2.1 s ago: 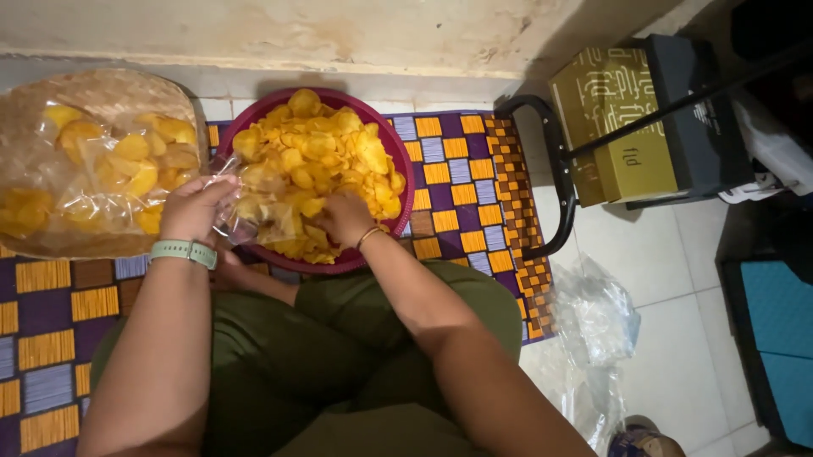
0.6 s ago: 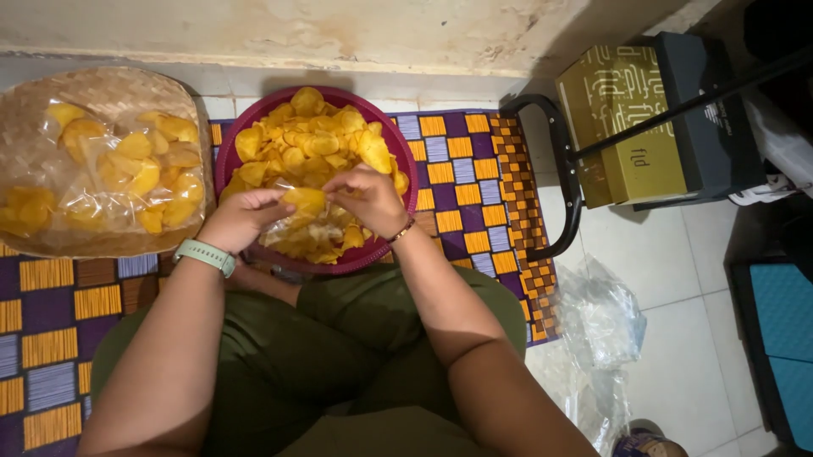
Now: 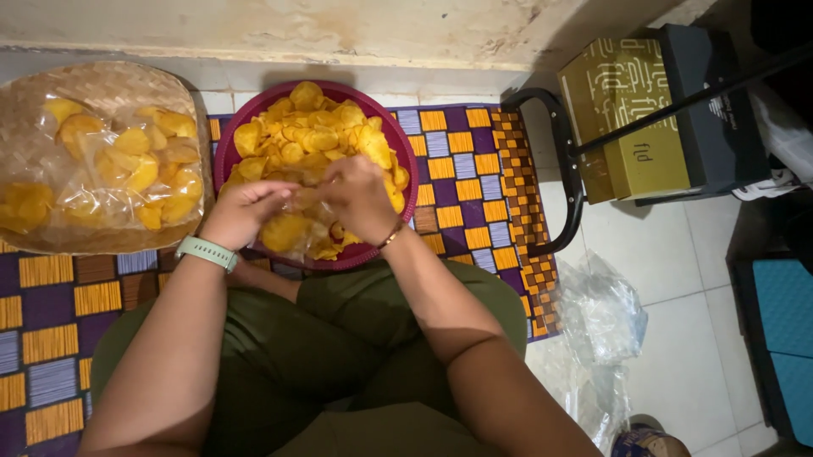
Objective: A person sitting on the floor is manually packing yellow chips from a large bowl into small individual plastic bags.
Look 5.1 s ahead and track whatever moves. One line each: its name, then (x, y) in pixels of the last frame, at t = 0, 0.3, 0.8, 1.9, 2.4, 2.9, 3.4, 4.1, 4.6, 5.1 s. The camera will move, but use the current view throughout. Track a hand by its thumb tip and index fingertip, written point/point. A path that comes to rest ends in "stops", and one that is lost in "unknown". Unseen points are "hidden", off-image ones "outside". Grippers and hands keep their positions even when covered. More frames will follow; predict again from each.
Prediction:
small clear plastic bag: (291, 221) (268, 193) (258, 170) (258, 172) (259, 172) (264, 177) (291, 218) (277, 193) (268, 185) (272, 185)
yellow chip: (285, 231) (265, 197) (261, 182) (257, 181) (257, 181) (259, 190) (283, 229) (277, 210) (269, 202) (274, 202)
yellow chip: hidden hidden hidden hidden hidden (320, 152) (304, 178) (252, 191) stops
left hand: (285, 196)/(295, 187) (230, 163)/(238, 154) (251, 181)/(244, 164) (247, 178)/(234, 168) (248, 179)/(234, 170) (259, 189)/(250, 167) (285, 229)/(288, 192) (271, 215)/(272, 177) (260, 203)/(254, 167) (264, 205)/(261, 170)
right hand: (331, 190)/(322, 194) (336, 211)/(338, 182) (317, 224)/(318, 197) (306, 215)/(311, 198) (292, 215)/(299, 208) (331, 158)/(339, 155) (317, 173)/(321, 169) (345, 166)/(336, 165) (331, 178)/(341, 180) (315, 219)/(322, 211)

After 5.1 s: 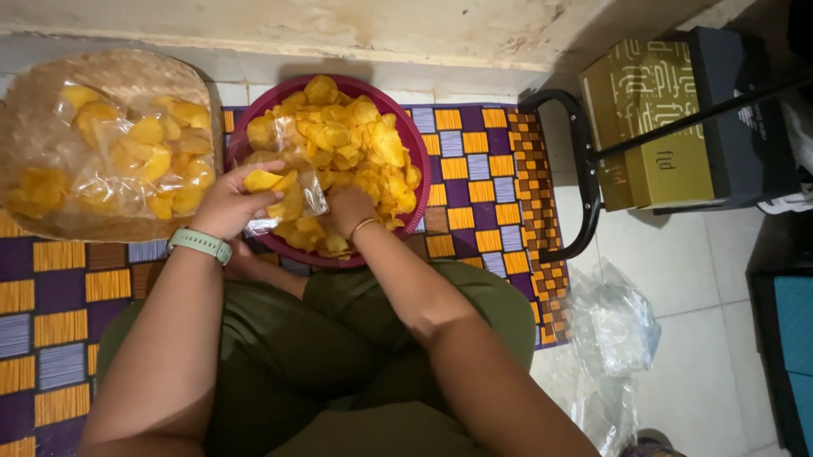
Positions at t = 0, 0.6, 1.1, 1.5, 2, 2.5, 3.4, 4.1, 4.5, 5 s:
small clear plastic bag: (286, 180) (285, 182) (300, 204) (307, 204) (304, 198) (304, 187) (292, 201) (305, 202) (304, 196) (301, 181)
yellow chip: (262, 182) (261, 183) (285, 199) (289, 204) (277, 196) (280, 181) (292, 186) (314, 199) (312, 191) (318, 181)
yellow chip: hidden hidden (315, 168) (316, 166) (311, 179) (305, 196) hidden hidden hidden hidden
left hand: (277, 200)/(275, 165) (276, 203)/(272, 169) (296, 223)/(299, 182) (297, 227)/(305, 176) (290, 221)/(296, 170) (285, 211)/(287, 156) (275, 182)/(283, 166) (259, 177)/(266, 162) (249, 179)/(256, 172) (231, 167)/(216, 177)
right hand: (327, 216)/(334, 208) (335, 207)/(334, 201) (323, 162)/(325, 152) (331, 157)/(330, 151) (340, 154)/(340, 130) (327, 165)/(329, 158) (312, 176)/(302, 170) (331, 171)/(317, 155) (334, 174)/(325, 167) (352, 153)/(340, 161)

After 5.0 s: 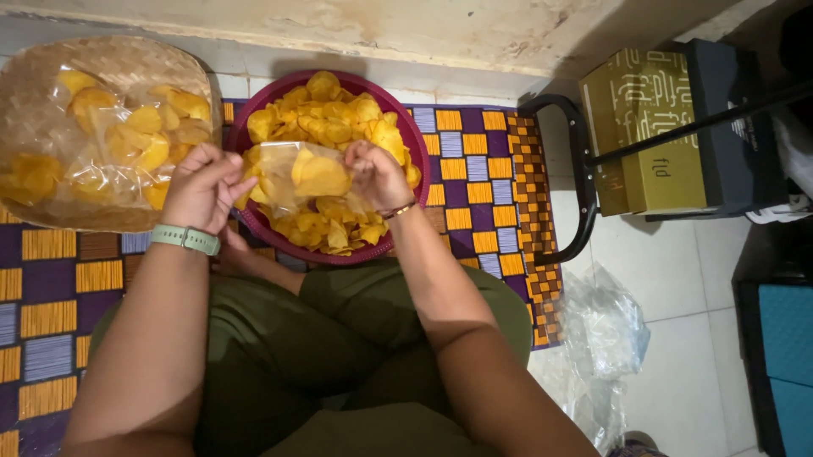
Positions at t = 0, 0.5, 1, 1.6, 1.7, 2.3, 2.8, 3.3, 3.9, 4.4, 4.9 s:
small clear plastic bag: (305, 175) (300, 175) (158, 133) (168, 130) stops
small clear plastic bag: hidden hidden hidden hidden hidden (568, 417) (593, 312) (322, 198) (316, 190) (324, 206) (321, 235)
yellow chip: (321, 176) (304, 180) (161, 128) hidden hidden hidden hidden hidden hidden hidden hidden
left hand: (235, 159)/(219, 168) (258, 169)/(265, 163) (161, 165)/(149, 158) (197, 170)/(193, 158) (203, 163)/(200, 148) (212, 170)/(206, 148) (200, 168)/(194, 150) (289, 181)/(304, 176) (300, 201)/(274, 173) (310, 214)/(322, 196) (315, 206)/(320, 212)
right hand: (357, 148)/(345, 156) (336, 169)/(336, 148) (391, 166)/(389, 143) (511, 334)/(513, 330) (506, 344)/(512, 346) (541, 381)/(547, 382) (569, 308)/(574, 308) (368, 194)/(380, 155) (353, 192)/(363, 197) (329, 210)/(325, 197) (327, 212)/(324, 204)

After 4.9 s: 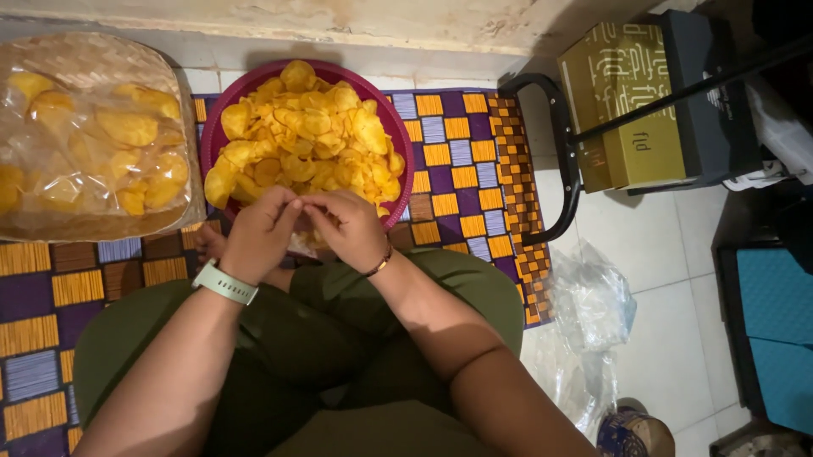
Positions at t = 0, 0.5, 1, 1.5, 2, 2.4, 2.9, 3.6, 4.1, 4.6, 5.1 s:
small clear plastic bag: (305, 232) (331, 224) (314, 206) (305, 201) (327, 210) (323, 207) (326, 222) (275, 186) (268, 192) (279, 182) (287, 188)
left hand: (296, 204)/(302, 209) (301, 208)/(298, 209) (305, 218)/(300, 197) (300, 202)/(292, 194) (306, 225)/(309, 209) (309, 235)/(315, 201) (321, 260)/(325, 218) (263, 195)/(252, 176) (262, 190)/(256, 166) (273, 197)/(267, 169) (282, 203)/(279, 179)
right hand: (309, 209)/(306, 201) (352, 172)/(348, 172) (319, 189)/(316, 183) (311, 202)/(316, 198) (358, 169)/(357, 176) (356, 197)/(350, 201) (359, 204)/(353, 212) (358, 207)/(364, 194) (351, 202)/(353, 172) (358, 183)/(360, 181) (325, 161)/(325, 159)

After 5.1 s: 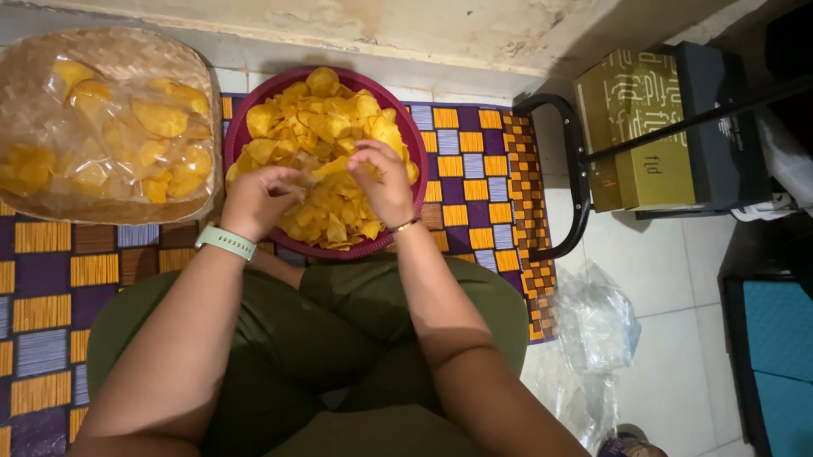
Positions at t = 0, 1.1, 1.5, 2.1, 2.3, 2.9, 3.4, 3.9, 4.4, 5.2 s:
small clear plastic bag: (307, 185) (311, 181) (310, 181) (300, 174) (300, 174) (307, 178) (316, 190) (316, 194) (317, 177) (279, 155)
yellow chip: hidden hidden hidden hidden hidden (350, 157) (331, 165) (325, 174) (296, 185) (265, 169)
left hand: (301, 200)/(299, 176) (293, 188)/(296, 172) (290, 187)/(295, 173) (285, 181)/(282, 166) (285, 181)/(281, 165) (288, 188)/(287, 170) (308, 196)/(308, 180) (309, 199)/(307, 181) (292, 179)/(295, 164) (254, 158)/(252, 147)
right hand: (347, 161)/(347, 159) (369, 207)/(376, 200) (349, 215)/(361, 174) (344, 198)/(340, 192) (350, 198)/(351, 174) (359, 165)/(358, 152) (339, 168)/(338, 145) (332, 169)/(338, 154) (359, 160)/(351, 154) (336, 196)/(340, 189)

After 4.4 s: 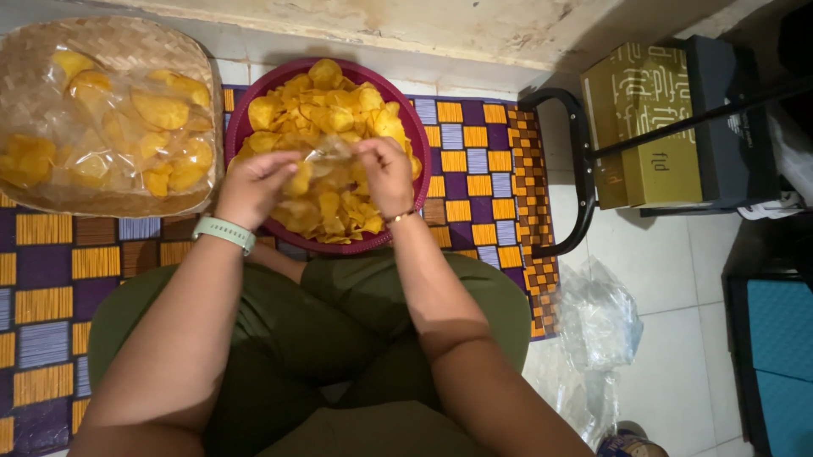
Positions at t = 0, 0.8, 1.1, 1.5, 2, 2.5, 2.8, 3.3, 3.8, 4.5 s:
small clear plastic bag: (320, 170) (282, 147) (283, 149) (286, 151) (309, 163) (322, 191) (322, 193) (318, 195) (286, 145) (279, 143)
yellow chip: (299, 178) (268, 162) (268, 162) (271, 164) (291, 173) (309, 195) hidden hidden hidden hidden
yellow chip: hidden hidden hidden hidden (343, 145) (336, 182) (331, 191) (328, 204) (315, 158) (302, 154)
left hand: (294, 172)/(298, 156) (257, 150)/(255, 139) (258, 152)/(255, 139) (260, 155)/(258, 143) (287, 166)/(285, 148) (308, 187)/(316, 176) (312, 184)/(322, 174) (307, 174)/(320, 163) (231, 137)/(247, 113) (217, 130)/(235, 108)
right hand: (363, 154)/(354, 147) (339, 190)/(343, 183) (344, 183)/(343, 181) (353, 183)/(360, 164) (359, 147)/(366, 135) (351, 171)/(350, 169) (349, 172)/(349, 165) (338, 172)/(326, 172) (329, 218)/(339, 199) (344, 186)/(345, 183)

